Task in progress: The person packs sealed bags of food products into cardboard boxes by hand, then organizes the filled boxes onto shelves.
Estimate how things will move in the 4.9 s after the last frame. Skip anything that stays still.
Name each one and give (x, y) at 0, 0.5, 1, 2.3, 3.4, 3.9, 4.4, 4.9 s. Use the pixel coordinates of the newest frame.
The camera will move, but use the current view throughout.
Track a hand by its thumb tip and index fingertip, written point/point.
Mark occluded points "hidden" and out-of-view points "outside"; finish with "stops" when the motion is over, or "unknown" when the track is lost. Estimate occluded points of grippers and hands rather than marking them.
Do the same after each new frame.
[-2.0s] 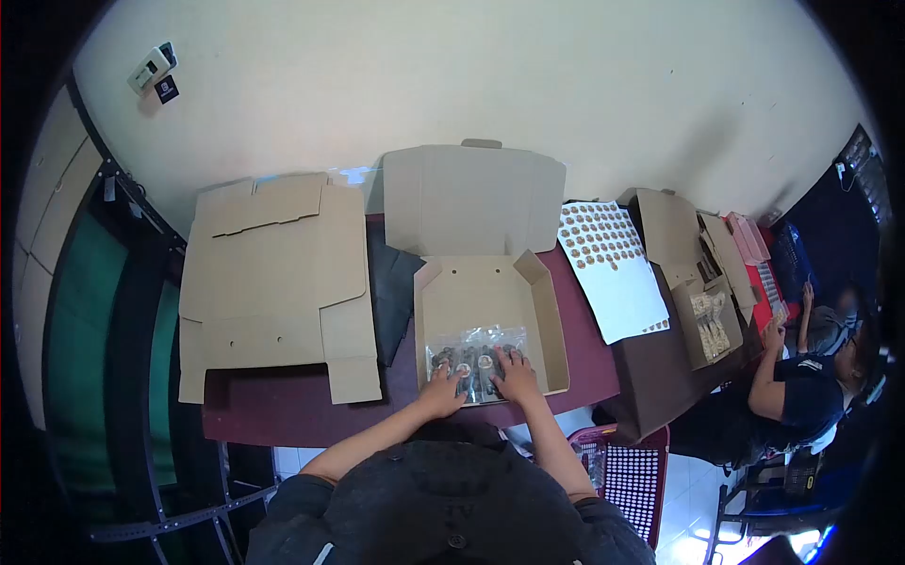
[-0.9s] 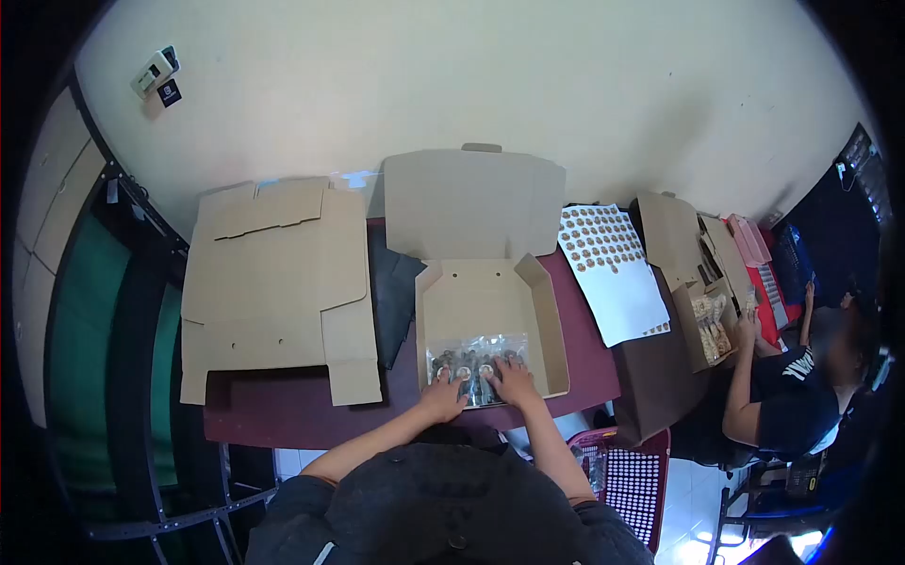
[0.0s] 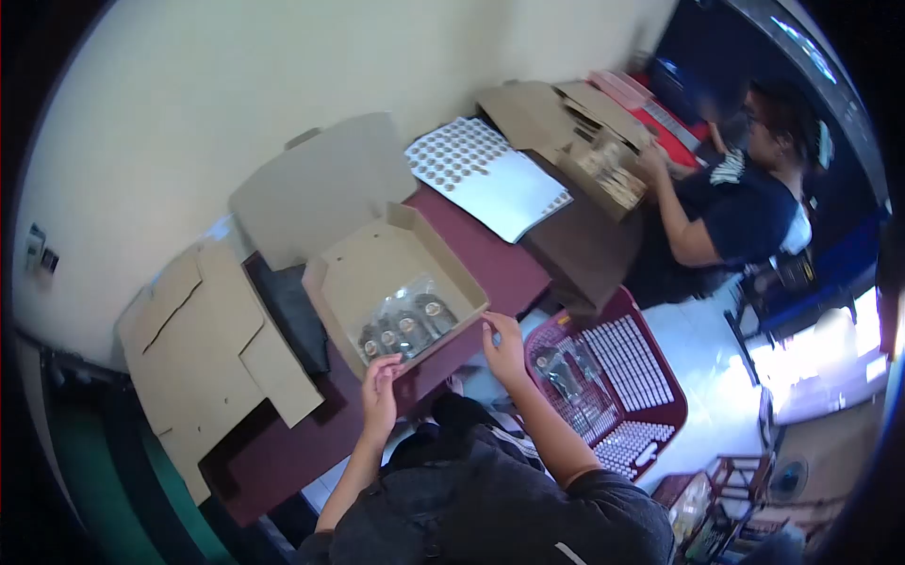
clear zip bag of dark snacks with round sticker: hidden (594, 363) (575, 377) (616, 351) (447, 280) (449, 253) (435, 241) (400, 238)
left hand: (388, 369)/(398, 360) (556, 369)/(561, 369) (586, 365)/(586, 363) (625, 340)/(620, 338) (411, 275)/(427, 256) (433, 244)/(432, 232) (408, 232)/(411, 228) (368, 231)/(376, 225)
right hand: (488, 329)/(486, 317) (603, 383)/(607, 375) (603, 418)/(601, 417) (633, 351)/(642, 338) (460, 276)/(451, 266) (465, 246)/(452, 239) (452, 227)/(440, 230) (412, 225)/(406, 223)

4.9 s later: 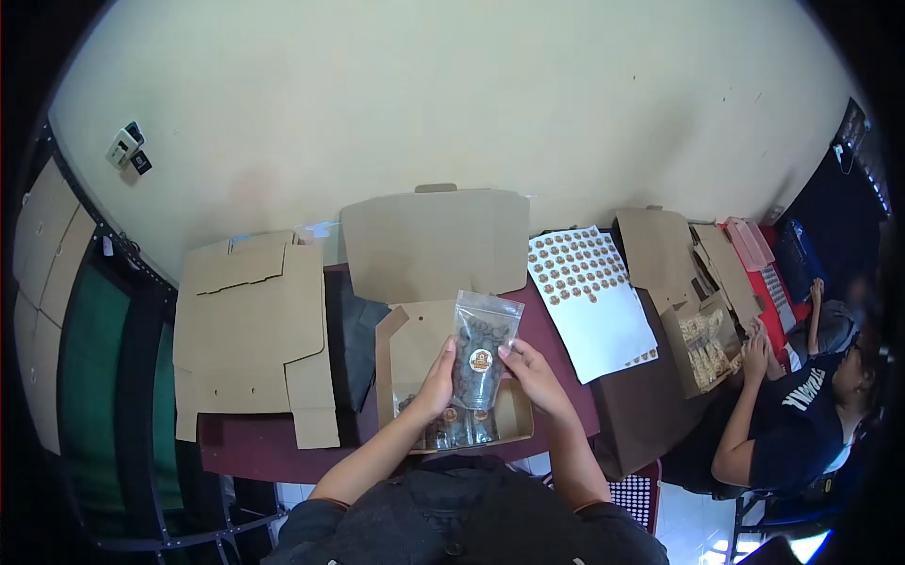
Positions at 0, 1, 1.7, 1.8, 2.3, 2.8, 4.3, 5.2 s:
clear zip bag of dark snacks with round sticker: (482, 352) (489, 362) (486, 381) (484, 383) (467, 414) (475, 372) (476, 386) (482, 398)
left hand: (455, 342)/(466, 333) (491, 386)/(475, 344) (492, 402)/(474, 356) (494, 417)/(461, 349) (454, 381)/(462, 378) (485, 388)/(478, 350) (473, 373)/(476, 371) (453, 388)/(455, 390)
right hand: (499, 355)/(495, 344) (490, 367)/(492, 343) (486, 377)/(485, 359) (491, 367)/(486, 355) (487, 386)/(476, 393) (479, 369)/(481, 347) (492, 372)/(498, 369) (515, 390)/(510, 385)

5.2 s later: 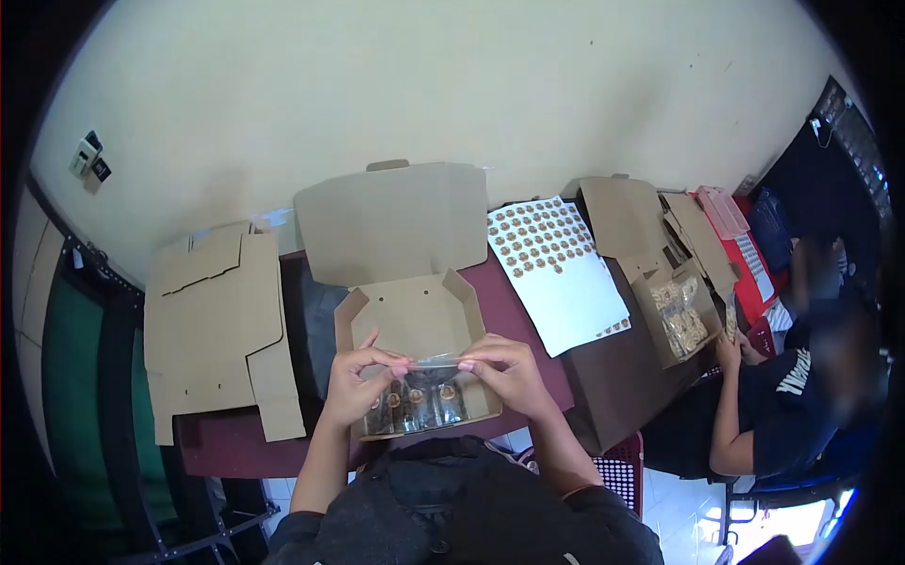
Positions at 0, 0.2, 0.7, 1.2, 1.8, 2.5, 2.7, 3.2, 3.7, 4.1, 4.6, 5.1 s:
clear zip bag of dark snacks with round sticker: (433, 377) (441, 359) (431, 382) (445, 389) (433, 361) (431, 361) (432, 362) (436, 367) (452, 378) (427, 395) (433, 381) (434, 374)
left hand: (401, 368)/(403, 370) (382, 342)/(385, 323) (441, 381)/(429, 354) (425, 376)/(430, 376) (433, 374)/(424, 348) (420, 366)/(415, 346) (420, 367)/(418, 352) (441, 393)/(413, 348) (452, 406)/(431, 362) (421, 379)/(420, 374) (410, 368)/(415, 355) (441, 384)/(437, 364)
right hand: (467, 367)/(461, 361) (479, 341)/(472, 340) (441, 365)/(442, 348) (469, 371)/(459, 370) (454, 355)/(461, 324) (434, 369)/(442, 342) (436, 369)/(441, 344) (443, 363)/(441, 344) (464, 353)/(456, 342) (441, 378)/(433, 379) (454, 364)/(438, 355) (432, 361)/(447, 325)

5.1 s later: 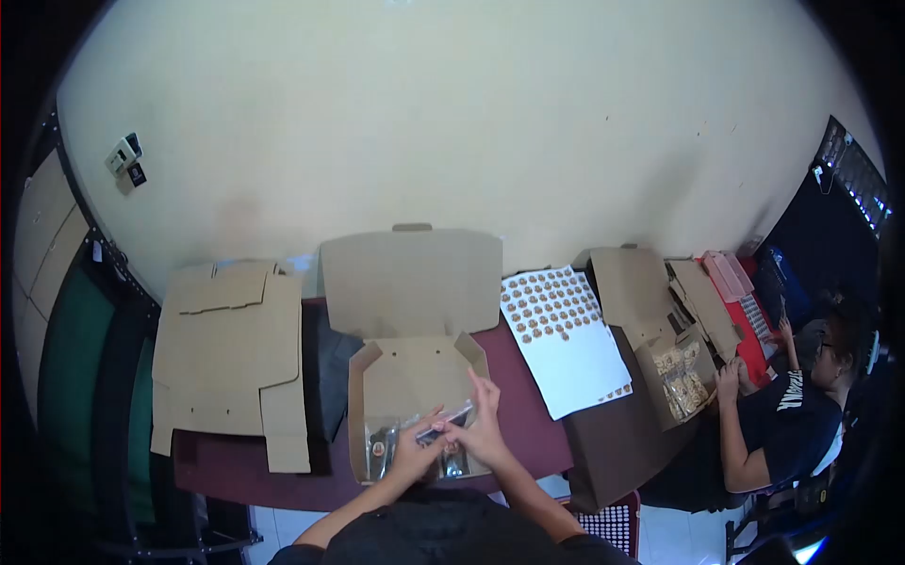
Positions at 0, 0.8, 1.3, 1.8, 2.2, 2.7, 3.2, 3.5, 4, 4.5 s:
clear zip bag of dark snacks with round sticker: (444, 427) (435, 442) (443, 422) (400, 410) (402, 413) (407, 412) (510, 387) (489, 410) (467, 431) (461, 434)
left hand: (450, 436)/(447, 418) (416, 432)/(419, 427) (412, 421)/(409, 393) (422, 425)/(389, 403) (409, 420)/(386, 412) (405, 421)/(389, 407) (414, 417)/(419, 412) (460, 462)/(471, 457) (452, 461)/(459, 458) (421, 455)/(425, 434)
right hand: (444, 414)/(461, 382) (447, 427)/(430, 427) (462, 402)/(444, 398) (425, 412)/(423, 399) (420, 422)/(422, 413) (421, 415)/(417, 410) (511, 392)/(515, 389) (496, 412)/(504, 404) (470, 437)/(482, 413) (450, 453)/(450, 424)

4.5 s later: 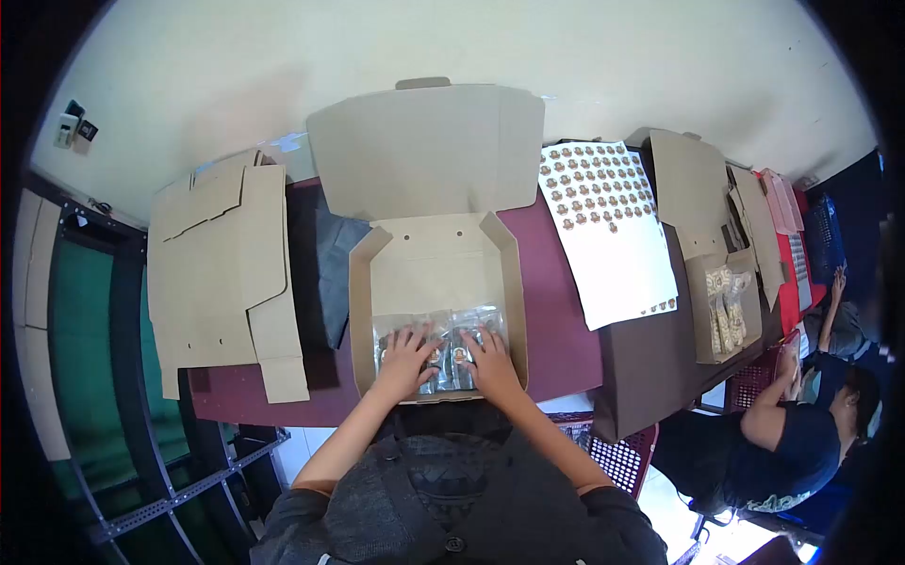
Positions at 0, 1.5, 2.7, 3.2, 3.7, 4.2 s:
left hand: (434, 369)/(440, 343) (409, 361)/(398, 333) (454, 353)/(462, 329) (438, 352)/(435, 318) (416, 370)/(400, 333) (427, 375)/(408, 334)
right hand: (468, 365)/(470, 331) (441, 371)/(427, 343) (462, 338)/(473, 305) (467, 341)/(468, 314) (439, 363)/(440, 333) (452, 368)/(455, 339)

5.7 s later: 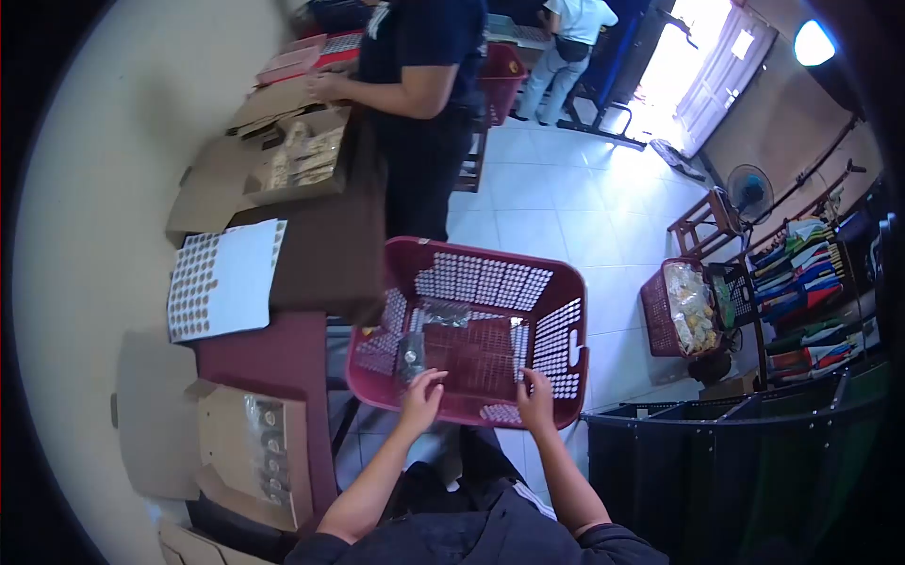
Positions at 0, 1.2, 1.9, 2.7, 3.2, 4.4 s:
clear zip bag of dark snacks with round sticker: (445, 314) (467, 309) (354, 351) (234, 483) (206, 498) (206, 508)
left hand: (440, 387)/(443, 375) (448, 311)/(458, 321) (361, 368)/(351, 360) (230, 493)/(230, 481) (203, 515)/(211, 503) (204, 513)/(201, 505)
right hand: (522, 383)/(523, 371) (470, 321)/(475, 317) (371, 365)/(363, 348) (239, 474)/(238, 470) (206, 495)/(212, 486) (204, 494)/(210, 492)

